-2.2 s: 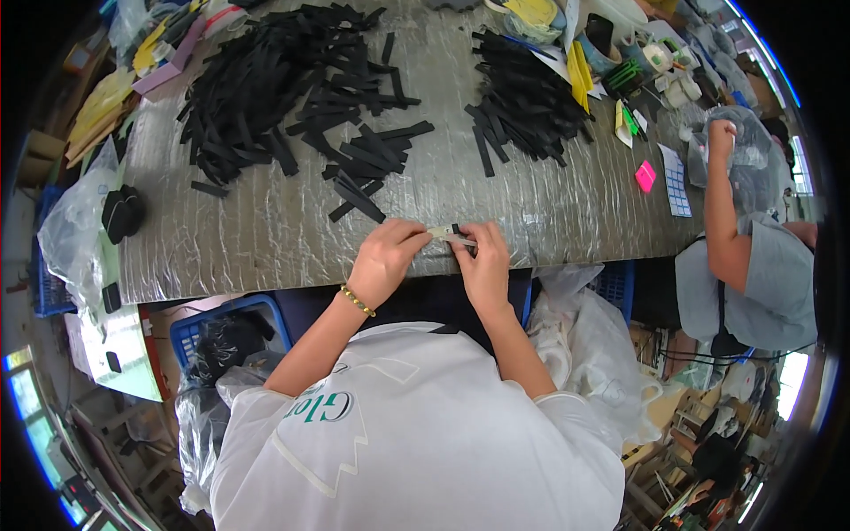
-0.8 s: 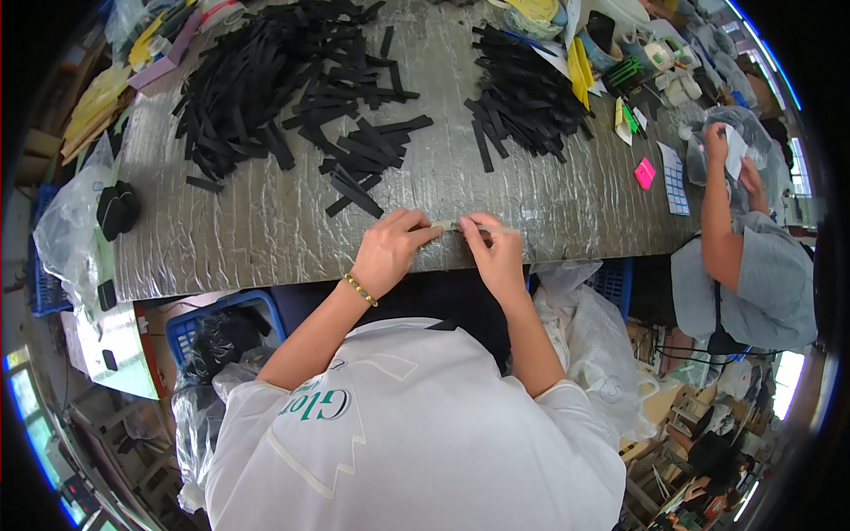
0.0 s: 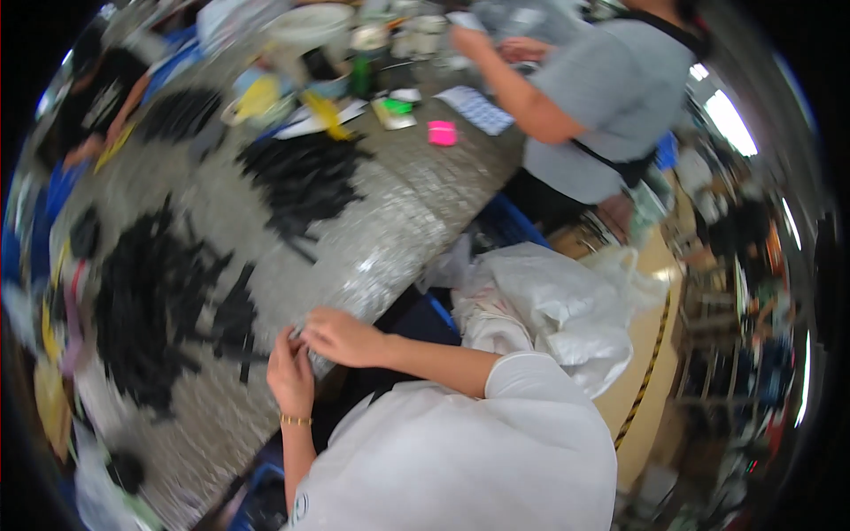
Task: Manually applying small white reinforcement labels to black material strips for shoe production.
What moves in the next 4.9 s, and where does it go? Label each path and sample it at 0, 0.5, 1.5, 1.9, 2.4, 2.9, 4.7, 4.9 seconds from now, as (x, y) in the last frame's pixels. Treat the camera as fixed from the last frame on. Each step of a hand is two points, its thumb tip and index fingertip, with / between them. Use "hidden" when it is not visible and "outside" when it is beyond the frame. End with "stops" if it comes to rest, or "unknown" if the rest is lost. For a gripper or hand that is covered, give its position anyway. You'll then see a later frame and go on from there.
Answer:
small cream template strip: (297, 335) (295, 337) (225, 361) (234, 362) (273, 332) (324, 337) stops
thin silver pen: hidden hidden hidden (291, 342) (337, 333) (348, 334) (364, 300) (354, 307)
black material strip: (314, 334) (309, 337) (307, 275) (307, 249) stops
black material strip: (252, 357) (252, 357) (252, 357) (260, 351) (281, 345) (320, 338) stops
left hand: (300, 349)/(291, 330) (286, 347)/(276, 335) (236, 386)/(228, 380) (246, 389)/(237, 384) (279, 360)/(271, 350) (319, 356)/(318, 348) (327, 355)/(330, 334) (322, 350)/(316, 322)
right hand: (308, 343)/(312, 340) (298, 333)/(296, 322) (311, 272)/(305, 258) (288, 350)/(284, 337) (322, 324)/(316, 319) (339, 336)/(336, 320) (343, 318)/(345, 317) (335, 329)/(335, 328)

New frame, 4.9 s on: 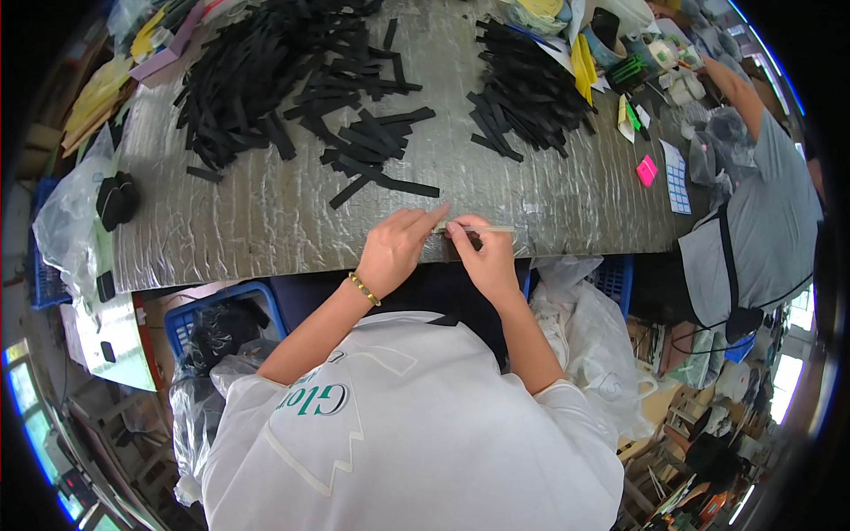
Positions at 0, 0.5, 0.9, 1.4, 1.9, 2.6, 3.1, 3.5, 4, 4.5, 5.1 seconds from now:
small cream template strip: (442, 226) (441, 226) (440, 221) (381, 192) (420, 216) (437, 220) (437, 220) (439, 221) (440, 221) (429, 221) (438, 220)
thin silver pen: (485, 228) (462, 228) (460, 223) (492, 204) (454, 223) (457, 237) (513, 212) (487, 222) (488, 224) (467, 223) (463, 220)
black material strip: (448, 227) (444, 227) (441, 227) (489, 164) (497, 157) stops
black material strip: (409, 187) (409, 187) (409, 187) (408, 188) (421, 222) (442, 225) (435, 222) hidden hidden hidden (440, 224)
left hand: (423, 236)/(445, 211) (426, 232)/(440, 205) (420, 231)/(426, 217) (362, 210)/(363, 200) (396, 226)/(401, 216) (413, 238)/(427, 227) (410, 239)/(428, 227) (412, 238)/(436, 224) (414, 237)/(437, 224) (418, 228)/(433, 200) (419, 228)/(428, 212)
right hand: (452, 230)/(450, 229) (455, 230)/(452, 221) (451, 228)/(451, 212) (488, 205)/(496, 184) (442, 228)/(443, 214) (447, 232)/(455, 227) (500, 202)/(485, 209) (457, 219)/(457, 219) (457, 220)/(458, 217) (434, 224)/(435, 223) (456, 226)/(455, 210)

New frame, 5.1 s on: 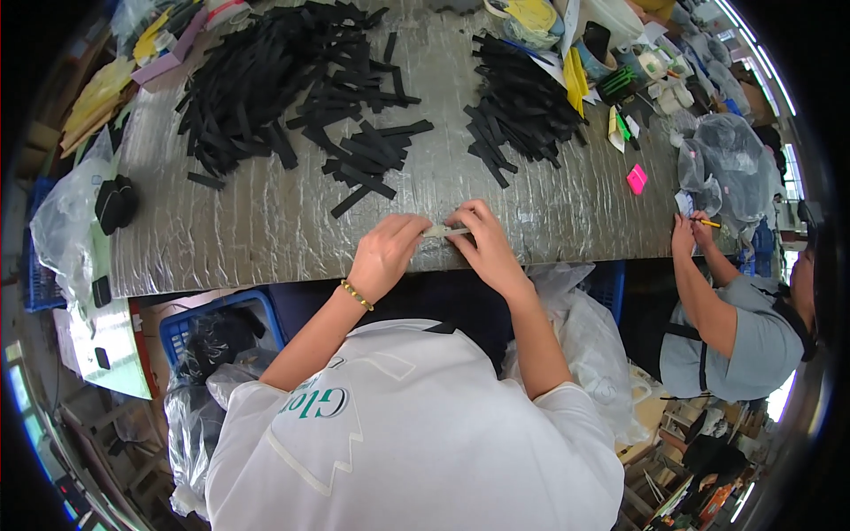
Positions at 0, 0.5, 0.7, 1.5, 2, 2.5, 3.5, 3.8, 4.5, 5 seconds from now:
small cream template strip: (436, 231) (420, 215) (416, 210) (407, 223) (421, 233) (436, 230) (441, 230) (442, 230) (438, 229) (433, 229)
thin silver pen: (460, 231) (456, 269) (493, 244) (443, 223) (440, 249) (458, 249) (497, 231) (488, 232) (479, 236) (459, 231)
black material strip: (437, 235) (419, 234) (476, 204) (494, 174) stops
black material strip: (372, 185) (372, 185) (372, 185) (411, 230) (423, 237) (445, 229) (445, 232) hidden hidden hidden
left hand: (417, 239)/(426, 223) (396, 226)/(398, 216) (399, 227)/(398, 215) (381, 228)/(383, 222) (404, 239)/(407, 232) (414, 245)/(425, 234) (419, 247)/(438, 234) (419, 245)/(436, 235) (420, 239)/(435, 222) (422, 236)/(432, 213)
right hand: (453, 237)/(452, 221) (474, 251)/(454, 236) (508, 236)/(493, 217) (440, 228)/(440, 221) (433, 246)/(436, 230) (446, 241)/(459, 235) (470, 223)/(464, 229) (462, 229)/(461, 230) (449, 232)/(449, 232) (443, 229)/(443, 225)

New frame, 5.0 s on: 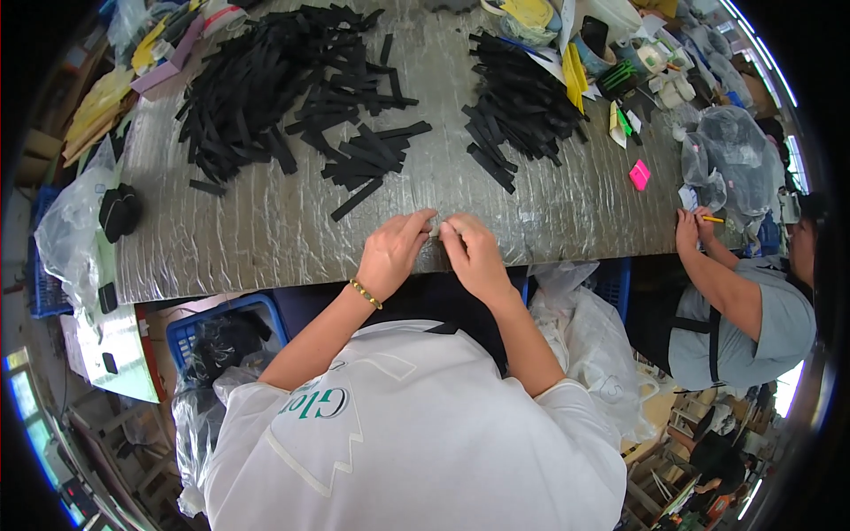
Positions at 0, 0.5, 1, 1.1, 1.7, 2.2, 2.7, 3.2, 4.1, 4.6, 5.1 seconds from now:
small cream template strip: (434, 230) (423, 211) (376, 200) (400, 212) (430, 227) (432, 226) (432, 225) (429, 228) (428, 224) (382, 177) (420, 229)
thin silver pen: (461, 231) (447, 222) (477, 206) (469, 216) (451, 242) (489, 224) (480, 225) (472, 230) (446, 224) stops
black material strip: hidden (417, 233) (468, 183) (468, 182) (468, 182) (468, 182) (468, 182) (468, 182) (468, 182) (468, 182) hidden
black material strip: (356, 199) (356, 199) (382, 200) (405, 211) (434, 230) (433, 229) hidden hidden (430, 229) (436, 187) (453, 163)
black material strip: hidden hidden (376, 185) (376, 185) (376, 185) (376, 185) (376, 185) (376, 185) (376, 185) (371, 184) (420, 233)
left hand: (424, 237)/(433, 214) (402, 227)/(404, 216) (363, 217)/(367, 210) (381, 229)/(387, 220) (409, 243)/(422, 230) (409, 245)/(430, 231) (412, 244)/(431, 231) (410, 238)/(430, 214) (409, 235)/(418, 220) (373, 199)/(375, 191) (398, 244)/(406, 235)
right hand: (444, 230)/(445, 226) (441, 225)/(440, 207) (476, 207)/(479, 191) (458, 219)/(467, 205) (439, 236)/(448, 230) (465, 217)/(457, 224) (451, 224)/(451, 223) (442, 231)/(440, 229) (442, 231)/(439, 217) (458, 215)/(459, 193) (443, 224)/(440, 200)

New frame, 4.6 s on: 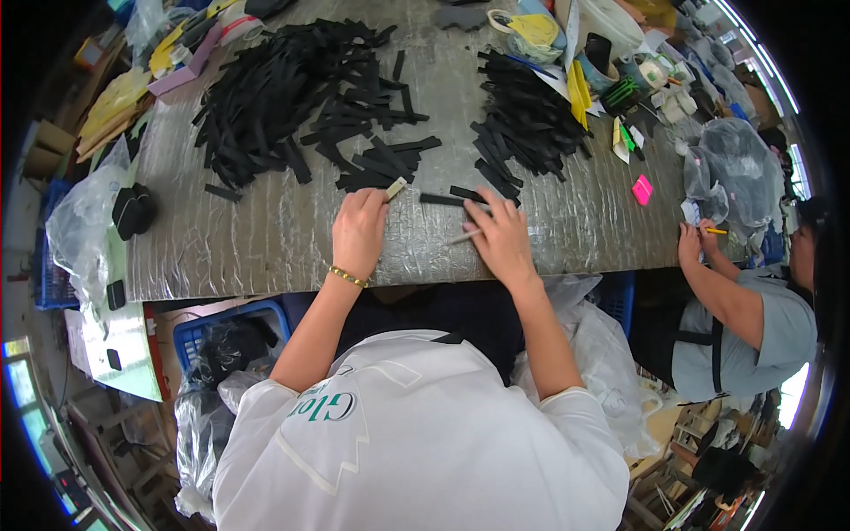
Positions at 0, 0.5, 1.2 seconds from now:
small cream template strip: (394, 189) (430, 241) (439, 236)
black material strip: (446, 200) (463, 178) (463, 178)
black material strip: (384, 195) (430, 244) (448, 235)
black material strip: hidden (410, 218) (413, 187)
left hand: (386, 210)/(387, 202) (409, 254)/(417, 246) (417, 252)/(426, 242)
right hand: (467, 228)/(468, 207) (453, 237)/(450, 213) (450, 247)/(467, 236)

